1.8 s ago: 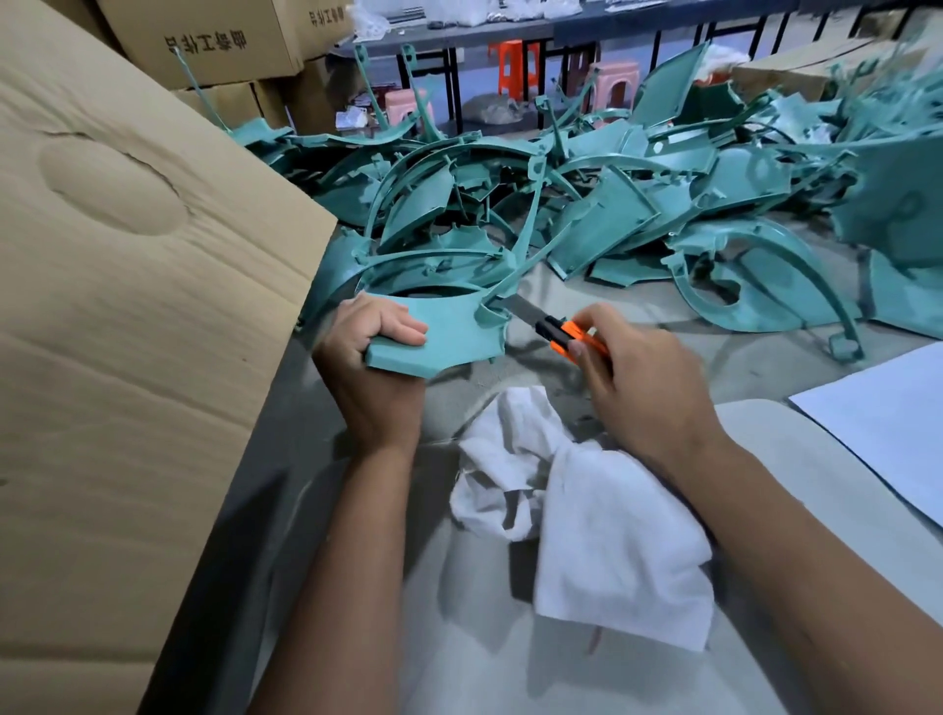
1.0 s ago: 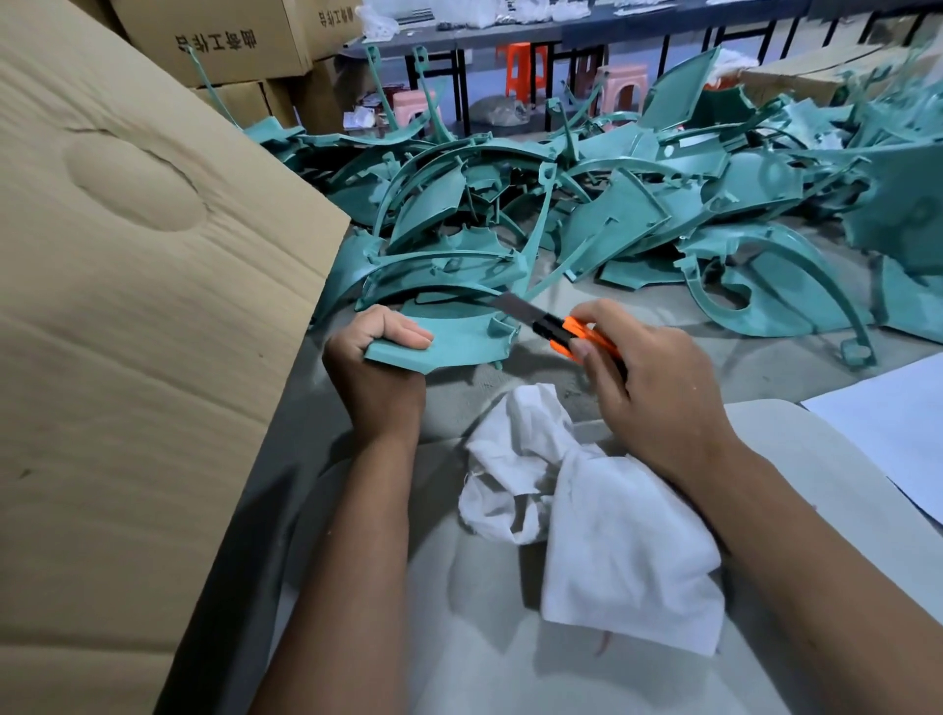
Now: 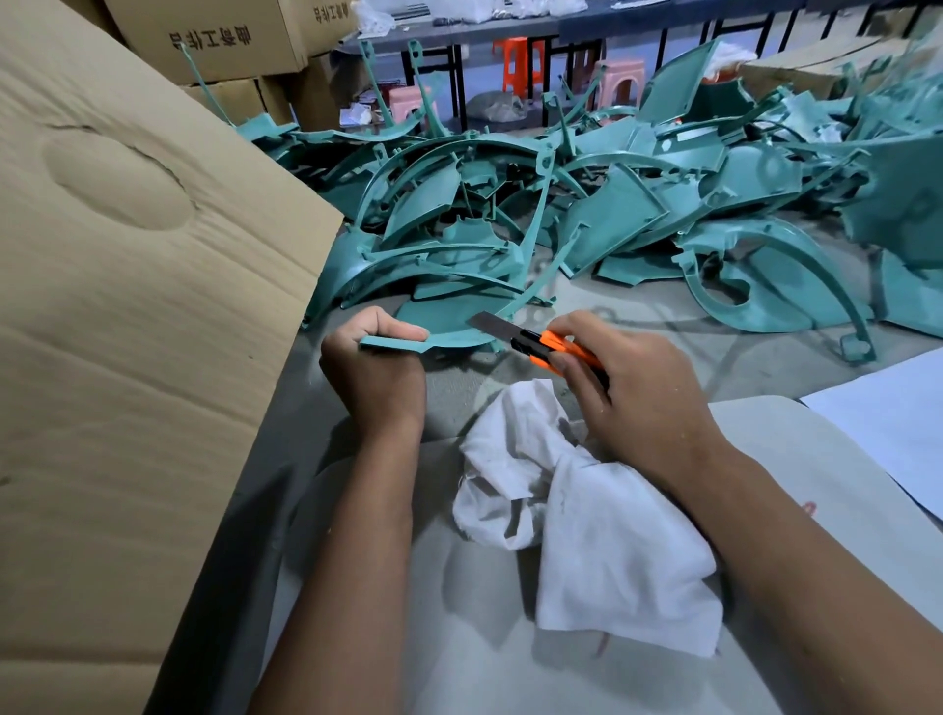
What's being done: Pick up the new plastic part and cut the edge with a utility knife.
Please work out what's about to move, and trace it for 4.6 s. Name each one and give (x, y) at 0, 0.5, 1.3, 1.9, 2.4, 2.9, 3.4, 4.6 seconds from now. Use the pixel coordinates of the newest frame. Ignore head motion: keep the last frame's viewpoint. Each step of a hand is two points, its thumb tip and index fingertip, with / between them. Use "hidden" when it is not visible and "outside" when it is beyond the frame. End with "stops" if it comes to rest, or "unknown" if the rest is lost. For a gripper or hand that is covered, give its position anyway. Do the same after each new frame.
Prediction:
teal plastic part with curved arm: (454, 338) (478, 315) (521, 315) (515, 305) (439, 297) (544, 361) (554, 350) (483, 340)
orange and black utility knife: (557, 351) (560, 332) (645, 291) (671, 287) (711, 303) (657, 339) (635, 318) (594, 354)
left hand: (394, 359)/(426, 336) (463, 341)/(469, 334) (510, 331)/(495, 350) (506, 328)/(501, 316) (392, 305)/(414, 310) (506, 338)/(555, 371) (557, 314)/(536, 285) (408, 311)/(408, 331)
right hand: (557, 346)/(550, 341) (563, 333)/(559, 326) (648, 292)/(646, 287) (674, 288)/(670, 286) (719, 267)/(692, 294) (590, 330)/(602, 314) (584, 323)/(616, 336) (570, 338)/(589, 349)

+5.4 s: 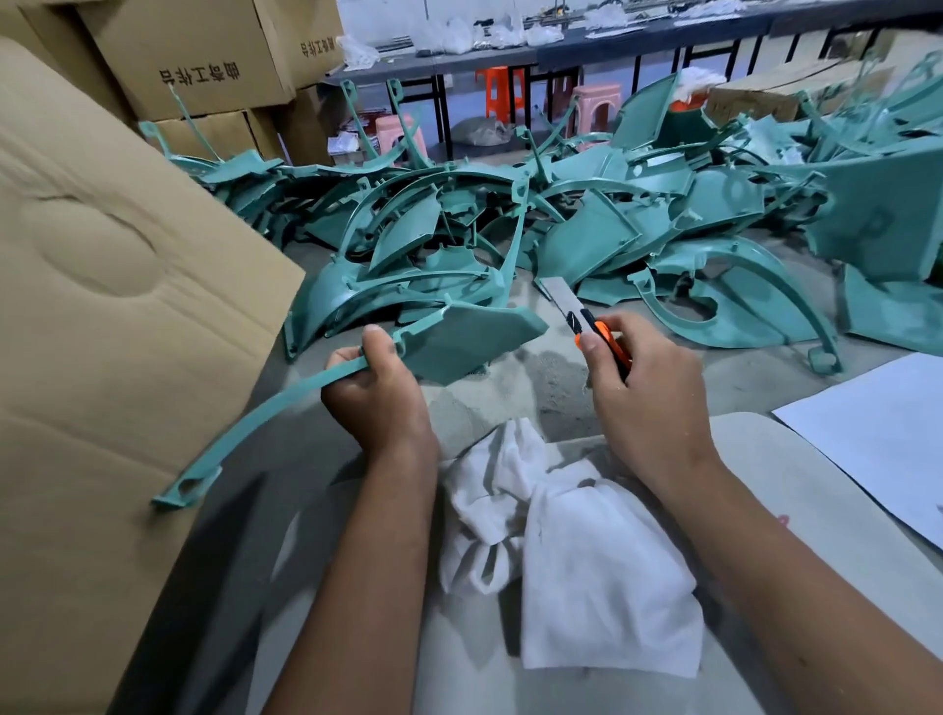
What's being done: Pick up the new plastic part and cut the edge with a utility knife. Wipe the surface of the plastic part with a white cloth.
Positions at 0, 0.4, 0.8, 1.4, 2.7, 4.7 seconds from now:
teal plastic part with curved arm: (460, 338) (458, 338) (470, 344) (507, 391) (454, 371) (486, 359)
orange and black utility knife: (601, 339) (596, 368) (594, 352) (603, 332) (579, 395) hidden
white cloth: (570, 548) (570, 548) (570, 548) (570, 548) (570, 548) (598, 324)
left hand: (368, 333)/(388, 358) (373, 348)/(387, 364) (382, 346)/(394, 363) (484, 355)/(473, 329) (422, 340)/(385, 324) (459, 319)/(487, 267)
right hand: (587, 330)/(586, 332) (587, 359)/(587, 373) (582, 345)/(573, 340) (591, 330)/(590, 322) (580, 415)/(557, 401) (584, 332)/(578, 315)

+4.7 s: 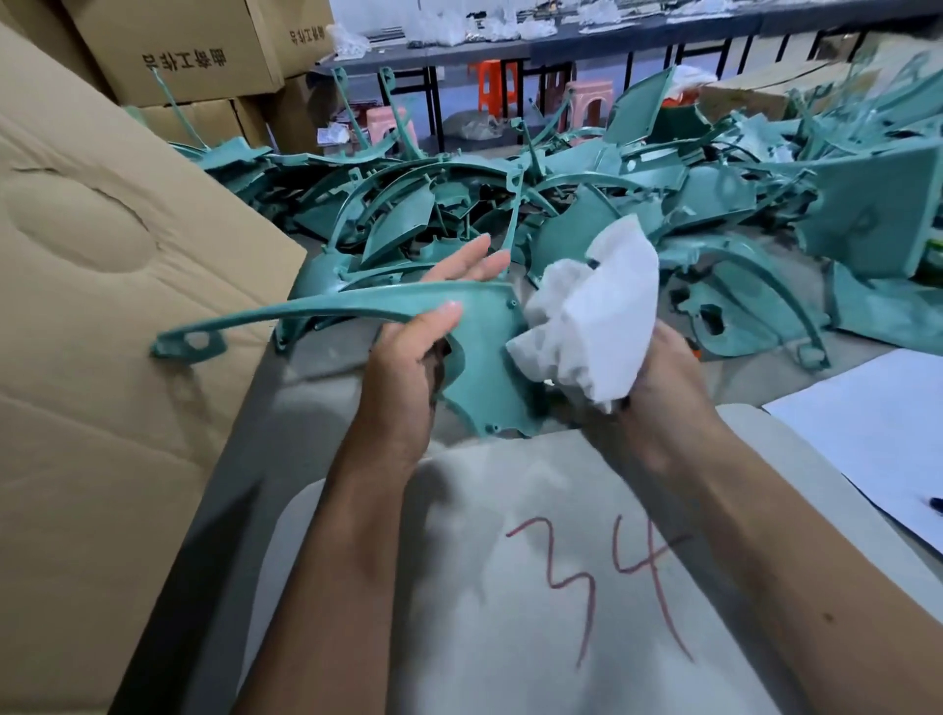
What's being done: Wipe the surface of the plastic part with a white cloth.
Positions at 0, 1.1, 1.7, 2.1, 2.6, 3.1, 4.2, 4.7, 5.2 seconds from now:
teal plastic part with curved arm: (480, 351) (492, 280) (520, 298) (497, 285) (543, 297) (526, 250) (529, 258) (524, 258) (509, 250)
white cloth: (592, 317) (570, 309) (608, 344) (577, 314) (621, 297) (600, 322) (602, 324) (590, 336) (597, 352)
left hand: (454, 309)/(482, 258) (506, 309)/(508, 281) (493, 303)/(493, 315) (496, 305)/(501, 297) (543, 353)/(522, 309) (513, 314)/(514, 290) (516, 312)/(537, 322) (498, 306)/(524, 314) (484, 304)/(500, 320)
right hand: (579, 325)/(573, 308) (592, 308)/(622, 362) (619, 310)/(588, 291) (567, 331)/(584, 292) (635, 292)/(656, 356) (628, 303)/(581, 311) (542, 349)/(553, 354) (613, 359)/(614, 365) (535, 376)/(539, 383)

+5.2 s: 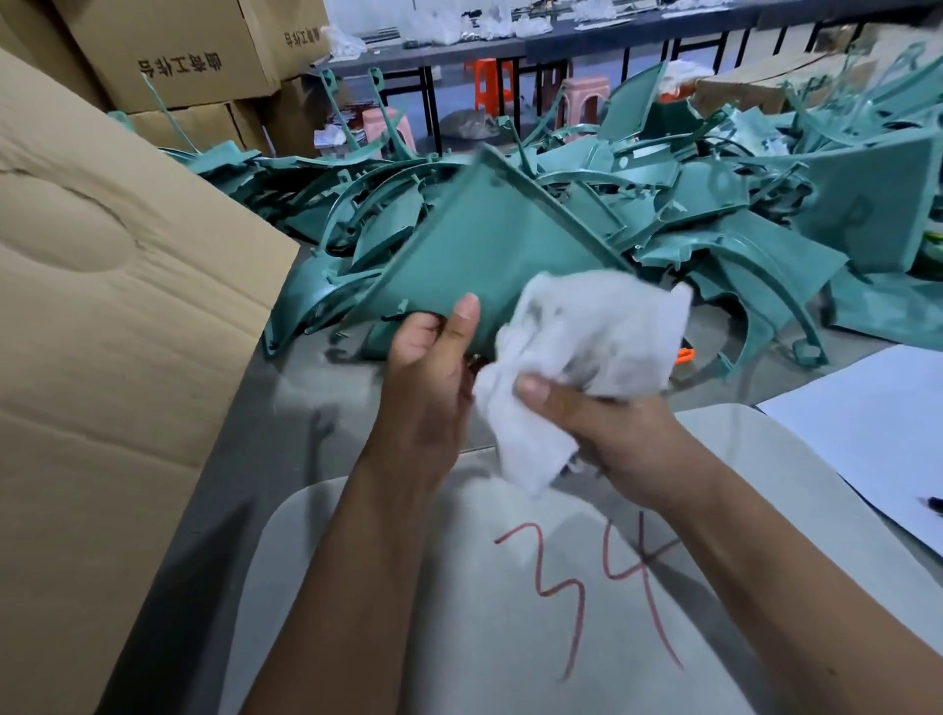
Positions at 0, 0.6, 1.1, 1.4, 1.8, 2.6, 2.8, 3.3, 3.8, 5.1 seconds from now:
teal plastic part with curved arm: (494, 251) (506, 325) (581, 300) (508, 299) (484, 310) (513, 379) (513, 366) (506, 336) (436, 332) (539, 335)
white cloth: (582, 354) (569, 346) (713, 285) (638, 297) (564, 323) (633, 303) (653, 304) (657, 318) (666, 313) (655, 305)
left hand: (469, 306)/(485, 323) (523, 387)/(509, 391) (567, 362)/(554, 330) (496, 325)/(487, 307) (485, 329)/(477, 304) (489, 389)/(497, 358) (487, 376)/(490, 347) (486, 310)/(476, 288) (396, 319)/(383, 287) (534, 346)/(517, 377)
right hand: (517, 380)/(521, 388) (613, 318)/(596, 292) (656, 309)/(697, 250) (607, 327)/(596, 322) (626, 279)/(554, 292) (593, 314)/(594, 309) (601, 315)/(610, 303) (604, 324)/(612, 299) (628, 313)/(639, 299) (599, 310)/(619, 294)

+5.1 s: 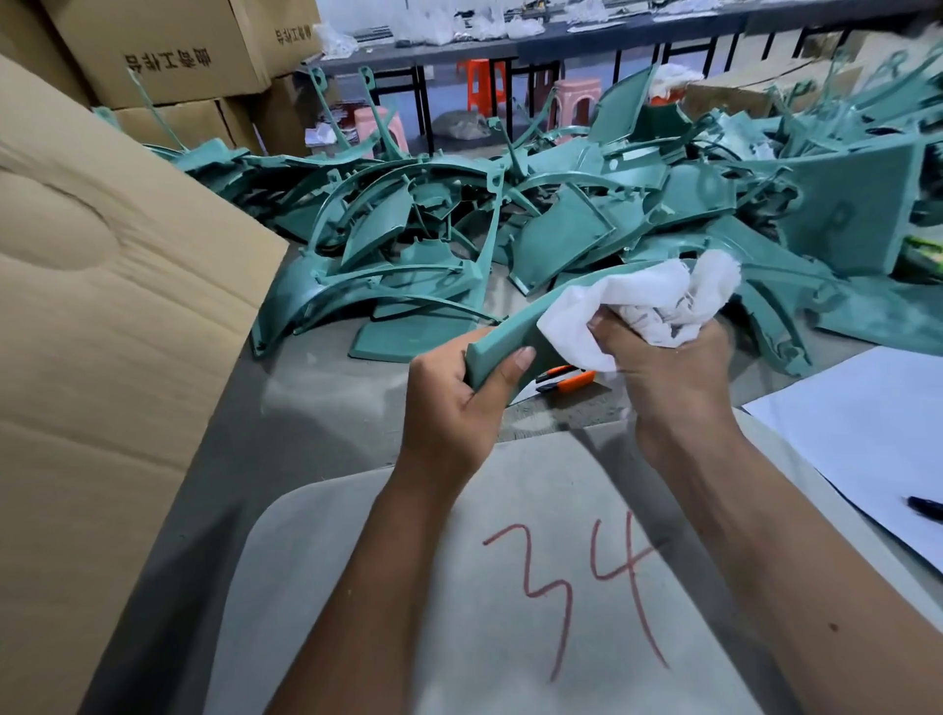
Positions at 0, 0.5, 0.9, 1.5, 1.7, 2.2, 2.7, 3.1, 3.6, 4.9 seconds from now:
teal plastic part with curved arm: (528, 336) (533, 332) (517, 324) (477, 311) (472, 322) (424, 328) (490, 340) (504, 357) (489, 350) (451, 321)
white cloth: (642, 307) (657, 307) (697, 312) (729, 292) (722, 297) (694, 292) (581, 333) (612, 329) (593, 340) (505, 384)
left hand: (523, 348)/(506, 379) (503, 349)/(518, 352) (477, 346)/(493, 319) (448, 338)/(441, 374) (442, 351)/(435, 369) (393, 328)/(369, 301) (482, 339)/(459, 309) (479, 344)/(467, 319) (465, 342)/(456, 317) (415, 331)/(440, 339)
right hand: (587, 312)/(607, 296) (607, 316)/(615, 301) (654, 295)/(635, 291) (695, 272)/(696, 282) (675, 276)/(686, 278) (629, 312)/(658, 315) (559, 329)/(562, 340) (573, 343)/(590, 360) (556, 341)/(558, 339) (482, 381)/(500, 413)

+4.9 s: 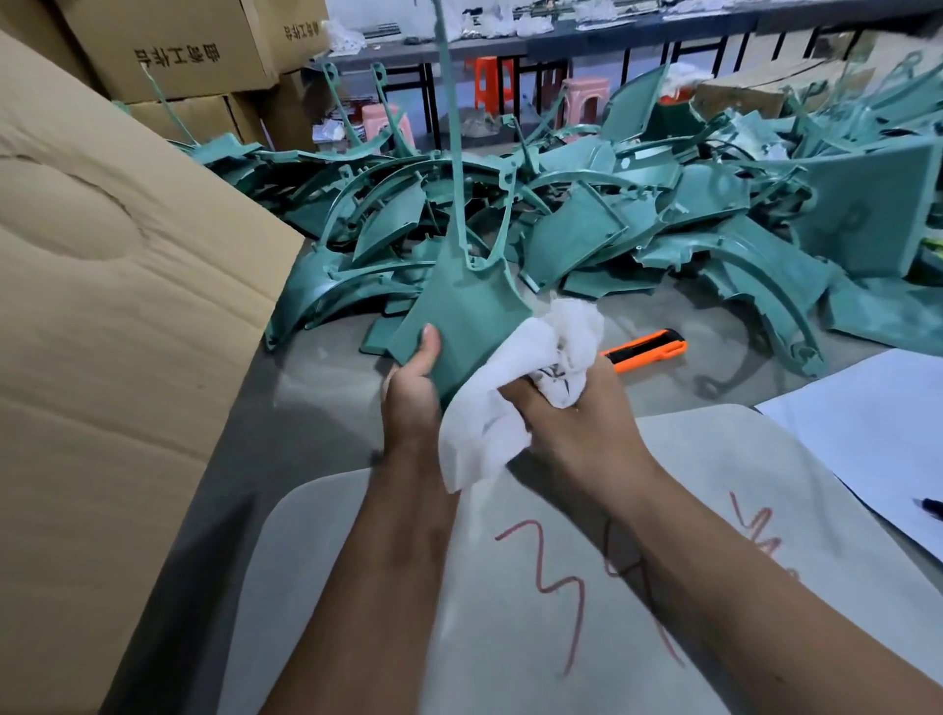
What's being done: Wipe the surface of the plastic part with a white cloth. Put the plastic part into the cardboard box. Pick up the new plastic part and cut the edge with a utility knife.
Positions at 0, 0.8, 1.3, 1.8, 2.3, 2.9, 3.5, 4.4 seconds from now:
teal plastic part with curved arm: (464, 317) (418, 322) (321, 29) hidden hidden hidden hidden hidden
orange and black utility knife: (619, 358) (619, 358) (619, 358) (619, 358) (619, 358) (619, 358) (601, 361) (651, 285)
white cloth: (519, 380) (519, 502) (597, 530) stops
teal plastic part with curved arm: (306, 289) (306, 289) hidden hidden hidden (299, 294) (373, 268) (502, 364)
left hand: (428, 326)/(452, 335) (355, 327)/(369, 317) (248, 48)/(252, 23) unknown
right hand: (496, 377)/(517, 408) (482, 411)/(473, 471) (528, 130)/(477, 176) unknown

